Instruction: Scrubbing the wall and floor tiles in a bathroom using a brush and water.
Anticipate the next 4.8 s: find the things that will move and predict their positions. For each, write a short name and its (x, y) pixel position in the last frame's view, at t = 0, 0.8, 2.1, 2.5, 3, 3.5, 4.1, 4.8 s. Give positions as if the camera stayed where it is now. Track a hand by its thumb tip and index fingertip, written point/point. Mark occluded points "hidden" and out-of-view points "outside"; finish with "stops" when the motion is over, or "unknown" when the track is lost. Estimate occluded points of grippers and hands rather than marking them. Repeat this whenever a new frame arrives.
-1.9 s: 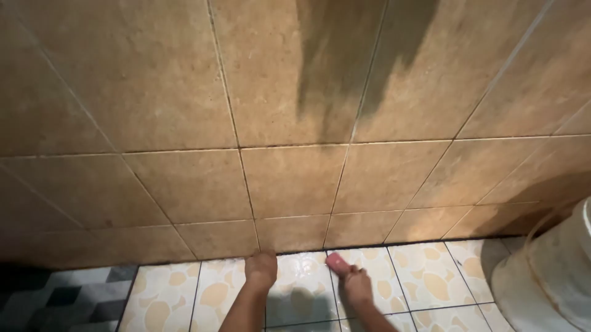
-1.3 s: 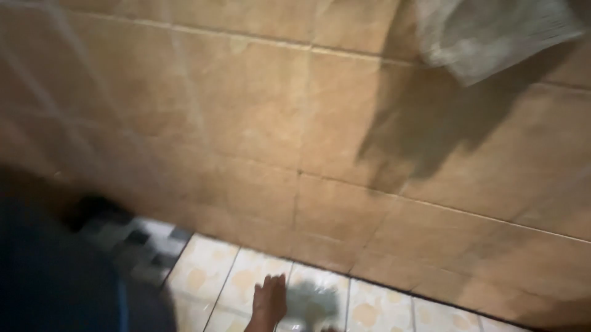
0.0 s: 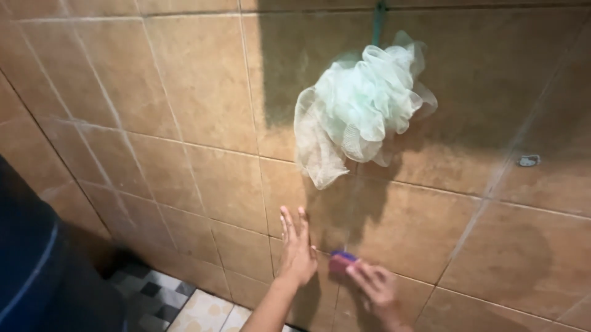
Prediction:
pink scrub brush with blue bristles: (344, 265) (326, 289) (332, 258) (332, 259) (331, 258) (332, 261) (364, 256) (378, 301)
left hand: (310, 246)/(299, 207) (312, 256)/(301, 212) (316, 256)/(299, 213) (315, 255)/(299, 214) (316, 259)/(299, 214) (320, 259)/(300, 214) (296, 260)/(295, 214) (291, 260)/(292, 232)
right hand: (357, 304)/(352, 285) (345, 304)/(331, 289) (348, 283)/(339, 262) (346, 282)/(339, 262) (345, 282)/(338, 262) (345, 282)/(337, 264) (370, 278)/(370, 263) (382, 317)/(384, 300)

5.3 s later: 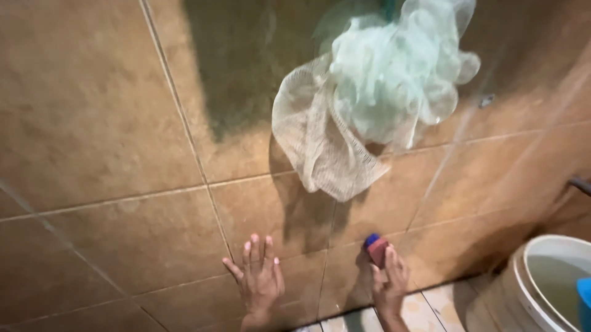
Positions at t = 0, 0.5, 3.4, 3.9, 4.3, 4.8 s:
pink scrub brush with blue bristles: (378, 250) (310, 260) (406, 233) (372, 246) (465, 240) (372, 249)
right hand: (371, 265)/(386, 248) (314, 275)/(323, 255) (393, 246)/(412, 232) (375, 263)/(385, 245) (447, 243)/(477, 237) (364, 262)/(389, 246)

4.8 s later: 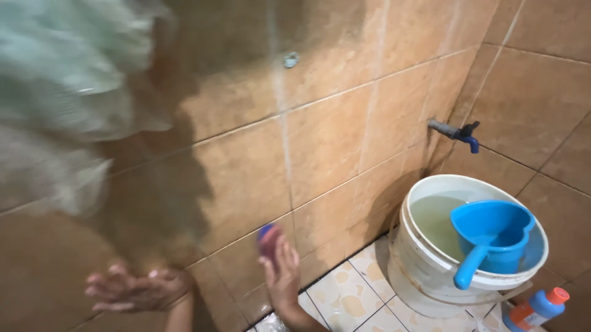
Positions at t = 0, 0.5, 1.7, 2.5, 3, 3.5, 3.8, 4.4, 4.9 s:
pink scrub brush with blue bristles: (270, 242) (284, 237) (246, 250) (157, 285) (241, 270) (362, 239) (371, 241) (341, 259) (342, 231)
blue heart-shaped water dipper: (491, 235) (491, 235) (491, 235) (491, 235) (491, 235) (489, 242) (483, 228) (437, 228) (442, 194)
left hand: (149, 268)/(108, 267) (169, 273)/(136, 270) outside/(128, 329) outside (254, 266)/(254, 260) (361, 234)/(356, 241) (364, 233)/(369, 234) (338, 242)/(346, 248) (336, 211)/(345, 226)
right hand: (266, 258)/(285, 234) (268, 250)/(296, 229) (235, 269)/(244, 249) (187, 294)/(159, 275) (258, 286)/(249, 252) (445, 246)/(462, 242) (458, 244)/(481, 254) (446, 252)/(452, 254) (447, 218)/(451, 222)

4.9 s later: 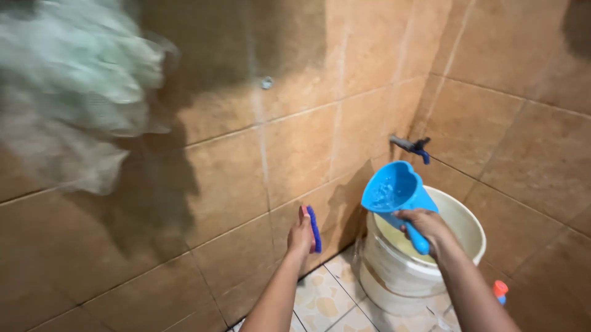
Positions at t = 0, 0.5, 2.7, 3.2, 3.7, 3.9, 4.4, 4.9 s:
pink scrub brush with blue bristles: (310, 229) (276, 223) outside outside outside (227, 316) (201, 243) (206, 255)
blue heart-shaped water dipper: (395, 194) (305, 217) hidden hidden (296, 310) (327, 244) (419, 245) (405, 230)
left hand: (304, 210)/(313, 224) (272, 201)/(276, 216) outside outside (217, 324)/outside (220, 304)/(227, 305) (200, 261)/(202, 238) (199, 273)/(208, 259)
right hand: (395, 213)/(399, 216) (330, 211)/(334, 215) unknown

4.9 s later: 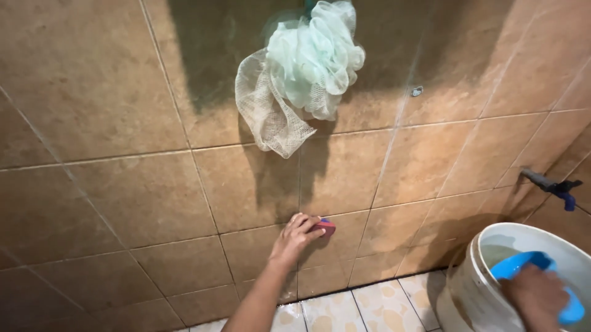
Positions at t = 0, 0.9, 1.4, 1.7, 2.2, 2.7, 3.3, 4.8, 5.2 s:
pink scrub brush with blue bristles: (321, 228) (283, 212) (333, 188) (315, 195) (339, 198) (400, 167) (372, 166) (367, 194) (426, 191)
blue heart-shaped water dipper: (534, 279) (553, 296) stops
left hand: (313, 240)/(323, 232) (275, 227)/(279, 214) (277, 222)/(270, 193) (280, 224)/(270, 189) (280, 214)/(260, 185) (283, 215)/(262, 183) (286, 218)/(261, 181) (316, 220)/(312, 178) (319, 216)/(314, 176)
right hand: (502, 278)/(529, 275) (300, 224)/(296, 211) (327, 205)/(342, 187) (327, 210)/(322, 194) (335, 215)/(348, 197) (386, 179)/(410, 159) (370, 185)/(387, 166) (360, 209)/(381, 193) (409, 196)/(439, 183)

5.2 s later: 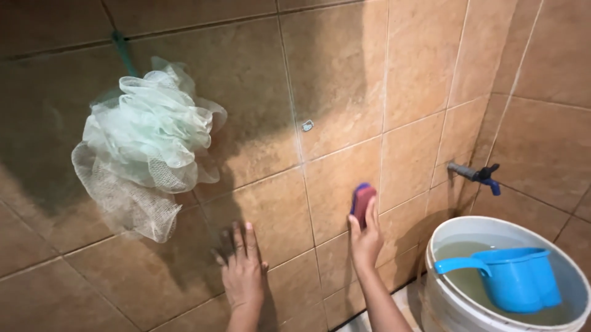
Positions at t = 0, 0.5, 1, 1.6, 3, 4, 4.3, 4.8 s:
pink scrub brush with blue bristles: (363, 205) (329, 187) (344, 213) (360, 203) (185, 256) (179, 275) outside (170, 312)
left hand: (266, 264)/(247, 223) (265, 265)/(246, 223) (264, 262)/(246, 225) (265, 263)/(247, 225) outside/(119, 310) outside outside outside
right hand: (349, 214)/(371, 194) (324, 205)/(340, 181) (333, 228)/(354, 208) (346, 213)/(370, 194) (223, 277)/(195, 253) (216, 294)/(180, 276) (159, 325)/(116, 324) (206, 319)/(171, 312)

